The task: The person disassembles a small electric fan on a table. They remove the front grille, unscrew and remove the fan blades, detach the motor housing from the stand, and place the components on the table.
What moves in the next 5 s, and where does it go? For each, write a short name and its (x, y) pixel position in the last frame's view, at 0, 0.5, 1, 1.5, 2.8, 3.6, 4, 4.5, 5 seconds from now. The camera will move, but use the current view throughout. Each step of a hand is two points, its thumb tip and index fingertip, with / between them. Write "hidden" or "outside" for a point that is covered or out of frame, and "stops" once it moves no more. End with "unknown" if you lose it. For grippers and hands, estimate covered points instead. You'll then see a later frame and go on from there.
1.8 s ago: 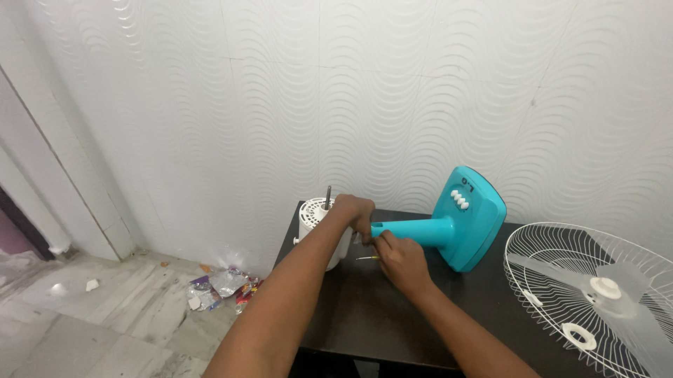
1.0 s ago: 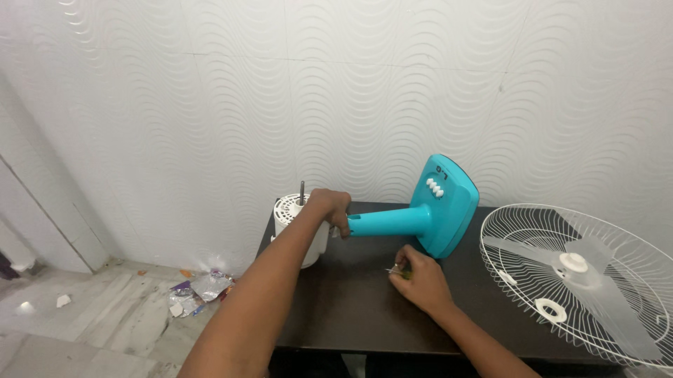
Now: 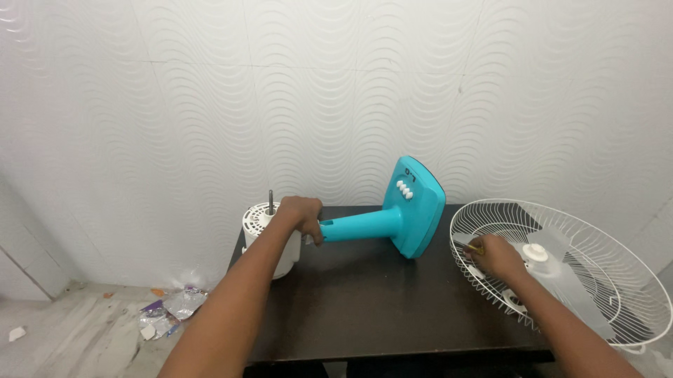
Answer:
white fan motor housing: (264, 230) (266, 232) (260, 233) (277, 232) stops
small yellow-handled screwdriver: (473, 249) (459, 213) (430, 215) (431, 213) (421, 239) (425, 238) (427, 240) (426, 241) (448, 227)
left hand: (315, 247)/(311, 230) (316, 248)/(313, 229) (337, 227)/(327, 187) (296, 251)/(246, 205) (302, 237)/(255, 212) (303, 244)/(258, 222) stops
right hand: (468, 254)/(470, 249) (445, 208)/(456, 195) (408, 218)/(431, 200) (410, 216)/(431, 202) (401, 240)/(419, 227) (404, 239)/(423, 230) (404, 238)/(424, 229) (404, 239)/(425, 231) (422, 216)/(464, 196)

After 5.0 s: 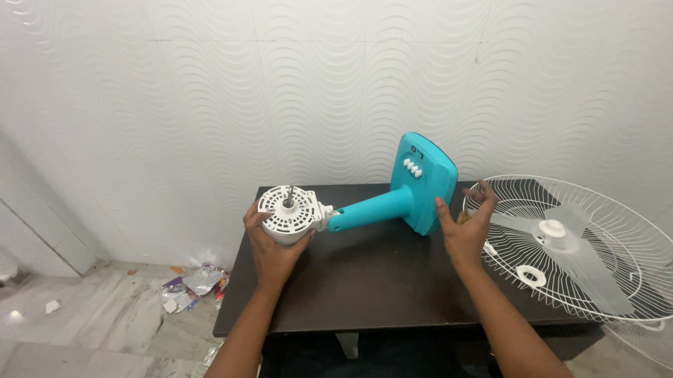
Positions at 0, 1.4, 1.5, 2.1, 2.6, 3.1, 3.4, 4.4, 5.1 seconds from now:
white fan motor housing: (289, 215) (281, 216) (281, 217) (282, 212) (281, 211) (277, 213) stops
turquoise fan stand: (412, 193) (418, 195) (418, 196) (410, 199) (410, 198) (411, 198) (417, 201) (421, 211) (413, 200)
small yellow-handled screwdriver: (463, 213) (464, 200) (464, 200) (453, 205) (451, 208) (450, 214) (451, 246) (363, 222) (366, 218)
left hand: (312, 231)/(268, 210) (311, 227)/(259, 209) (311, 228)/(261, 208) (320, 217)/(268, 203) (319, 216)/(268, 201) (318, 217)/(265, 202) (313, 220)/(265, 203) stops
right hand: (435, 202)/(480, 182) (439, 191)/(456, 181) (438, 190)/(457, 179) (429, 194)/(449, 185) (427, 196)/(450, 189) (430, 201)/(453, 198) (429, 228)/(468, 213) (360, 227)/(360, 187) (369, 214)/(367, 190)

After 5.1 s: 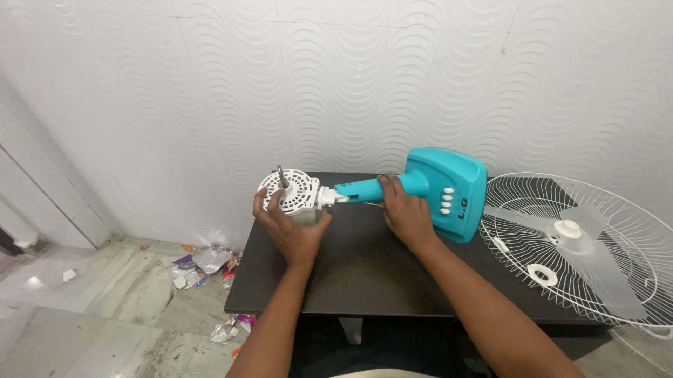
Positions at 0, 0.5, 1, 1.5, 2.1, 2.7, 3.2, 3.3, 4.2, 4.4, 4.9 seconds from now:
white fan motor housing: (290, 196) (295, 197) (302, 197) (302, 191) (291, 193) (302, 197) (321, 197) (321, 196) (325, 196) (326, 196) (344, 198)
turquoise fan stand: (429, 189) (445, 197) (445, 195) (408, 200) (398, 204) (426, 188) (428, 183) stops
small yellow-handled screwdriver: (380, 205) (381, 199) hidden hidden (370, 259) (415, 235) (370, 220) (370, 219) (394, 226) (393, 227) (406, 242)
white plastic neck bracket: (329, 196) (332, 198) (319, 181) (335, 190) (331, 203) (340, 206) (356, 210) (356, 210) (374, 218) (374, 219) (389, 239)
left hand: (323, 208)/(280, 188) (326, 211)/(285, 190) (321, 190)/(285, 173) (323, 188)/(292, 169) (318, 212)/(289, 192) (329, 212)/(301, 193) (350, 216)/(319, 196) (351, 216)/(320, 196) (347, 215)/(321, 192) (348, 217)/(322, 190) (356, 228)/(341, 199)
right hand: (383, 201)/(383, 176) (385, 216)/(380, 183) (372, 204)/(367, 174) (369, 187)/(368, 154) (374, 257)/(360, 244) (421, 236)/(398, 223) (361, 221)/(360, 205) (362, 221)/(362, 206) (377, 225)/(381, 216) (375, 228)/(382, 219) (389, 247)/(396, 240)

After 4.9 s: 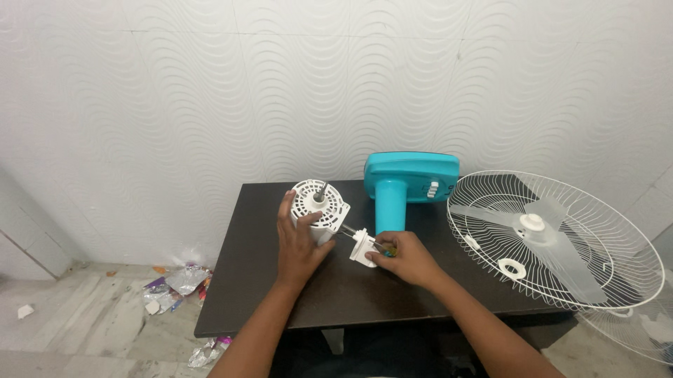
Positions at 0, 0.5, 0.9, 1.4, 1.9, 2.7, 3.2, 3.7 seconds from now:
white fan motor housing: (319, 210) (300, 205) (306, 205) (306, 210) (308, 210) (311, 230) (304, 234) (295, 239)
small yellow-handled screwdriver: (383, 250) (407, 249) (511, 214) (504, 230) (425, 222) (418, 249) (402, 237) (370, 252)
white plastic neck bracket: (365, 249) (380, 259) (487, 217) (486, 238) stops
left hand: (333, 239)/(316, 212) (325, 219)/(295, 198) (327, 227)/(301, 203) (326, 231)/(301, 207) (311, 234)/(298, 205) (305, 225)/(328, 205) (305, 242)/(323, 204) (301, 260)/(309, 211)
right hand: (366, 256)/(372, 248) (385, 255)/(387, 251) (494, 218)/(497, 209) (488, 238)/(500, 228) (404, 234)/(418, 205) (410, 264)/(415, 218) (391, 245)/(401, 219) (358, 255)/(360, 242)

